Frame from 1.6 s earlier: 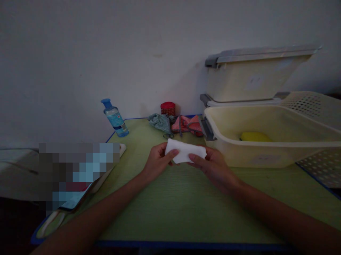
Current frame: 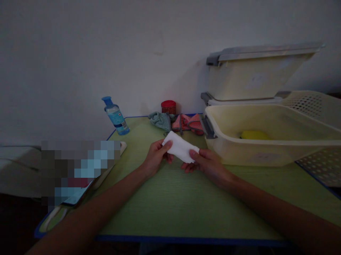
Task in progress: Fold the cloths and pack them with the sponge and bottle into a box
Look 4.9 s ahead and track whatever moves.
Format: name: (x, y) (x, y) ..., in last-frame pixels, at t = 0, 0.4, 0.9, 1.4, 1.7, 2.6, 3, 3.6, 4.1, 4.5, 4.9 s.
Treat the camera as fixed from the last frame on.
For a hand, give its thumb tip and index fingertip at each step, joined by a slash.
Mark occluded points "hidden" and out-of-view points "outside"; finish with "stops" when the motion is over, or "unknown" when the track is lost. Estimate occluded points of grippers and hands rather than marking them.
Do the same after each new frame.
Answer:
folded white cloth: (181, 147) (181, 150) (183, 153) (185, 161) (184, 163) (183, 165) (183, 166) (184, 165) (185, 166) (184, 165) (185, 161)
left hand: (174, 140)/(173, 147) (175, 142)/(173, 148) (181, 148)/(175, 155) (186, 156)/(178, 163) (186, 156)/(182, 156) (189, 158)/(189, 149) (189, 156)/(188, 155) (187, 158)/(181, 152) (189, 160)/(185, 157) (185, 154)/(182, 152) (185, 159)/(182, 149)
right hand: (188, 149)/(183, 157) (182, 159)/(181, 161) (181, 163)/(179, 163) (180, 168)/(181, 172) (179, 170)/(183, 176) (179, 173)/(183, 179) (179, 174)/(182, 179) (180, 173)/(182, 179) (179, 174)/(184, 179) (179, 172)/(183, 178) (181, 168)/(184, 170)

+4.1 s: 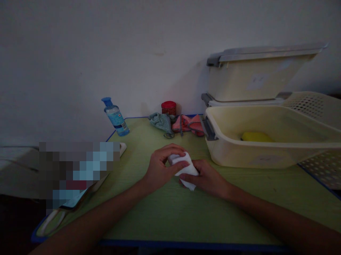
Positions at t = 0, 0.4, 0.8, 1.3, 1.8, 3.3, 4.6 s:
folded white cloth: (185, 169) (184, 167) (185, 163) (183, 164) (183, 163) (185, 155) (188, 166)
left hand: (190, 162)/(186, 159) (185, 156)/(182, 154) (185, 161)/(182, 151) (185, 159)/(179, 157) (185, 158)/(181, 156) (177, 146)/(175, 148) (180, 164)/(182, 157)
right hand: (179, 176)/(184, 182) (179, 174)/(184, 180) (181, 170)/(185, 172) (181, 169)/(183, 175) (180, 170)/(184, 175) (182, 162)/(185, 165) (187, 152)/(178, 164)

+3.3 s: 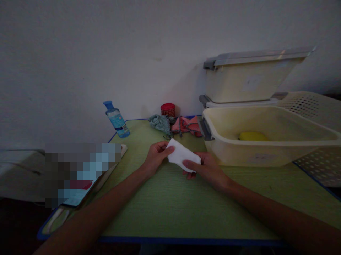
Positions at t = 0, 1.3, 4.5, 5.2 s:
folded white cloth: (183, 155) (186, 165) (249, 149) (247, 157)
left hand: (176, 146)/(174, 148) (179, 163)/(181, 157) (238, 158)/(240, 156) (237, 158)/(238, 157)
right hand: (181, 161)/(183, 165) (186, 152)/(177, 164) (250, 152)/(253, 145) (242, 161)/(238, 155)

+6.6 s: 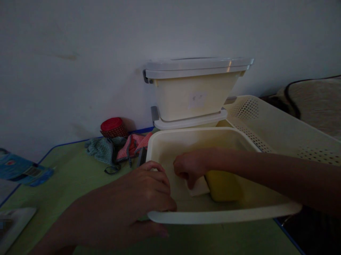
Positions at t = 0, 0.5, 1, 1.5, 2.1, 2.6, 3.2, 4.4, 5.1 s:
folded white cloth: (198, 184) (198, 185) (196, 184) (199, 182) (199, 182) (198, 179) stops
right hand: (193, 188)/(190, 181) (194, 186)/(188, 183) (189, 185)/(185, 181) (193, 184)/(187, 180) (194, 187)/(189, 178) (180, 173)/(180, 172) (187, 166)/(188, 174) (187, 166)/(188, 171) (187, 163)/(189, 168)

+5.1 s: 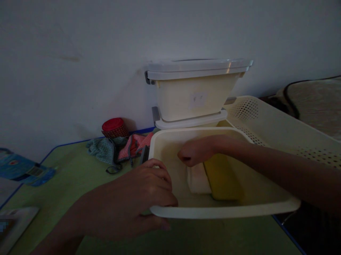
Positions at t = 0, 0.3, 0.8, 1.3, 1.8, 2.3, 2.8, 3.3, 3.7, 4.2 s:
left hand: (171, 229)/(176, 223) (172, 229)/(174, 222) (177, 229)/(174, 225) (176, 227)/(181, 218) (176, 226)/(185, 215) (172, 229)/(178, 216) (174, 229)/(179, 219) (177, 253)/(169, 215) (134, 158)/(139, 148) (130, 163)/(128, 151)
right hand: (188, 162)/(190, 167) (191, 159)/(191, 167) (242, 176)/(226, 174) (256, 237)/(222, 194) (223, 232)/(199, 202) (219, 240)/(208, 215) (224, 213)/(206, 196) (210, 217)/(224, 210) (209, 207)/(223, 204) (200, 243)/(186, 212)

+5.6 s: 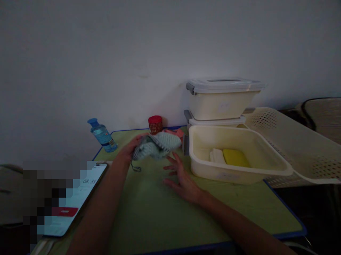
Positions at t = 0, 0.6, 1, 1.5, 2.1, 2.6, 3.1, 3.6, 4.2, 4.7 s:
teal textured cloth: hidden (165, 178) (163, 183) (163, 182) (165, 183) (163, 179) (166, 188) (159, 181) (156, 178) (158, 196)
pink cloth with gray trim: (175, 134) (171, 137) (171, 145) (141, 135) (137, 133) stops
right hand: (165, 180)/(168, 155) (171, 180)/(166, 171) (169, 184)/(165, 177) (169, 185)/(163, 173) (173, 178)/(172, 174) (173, 178)/(175, 173) (174, 182)/(178, 178) (176, 183)/(175, 178) (172, 185)/(167, 184) (167, 177)/(165, 173)

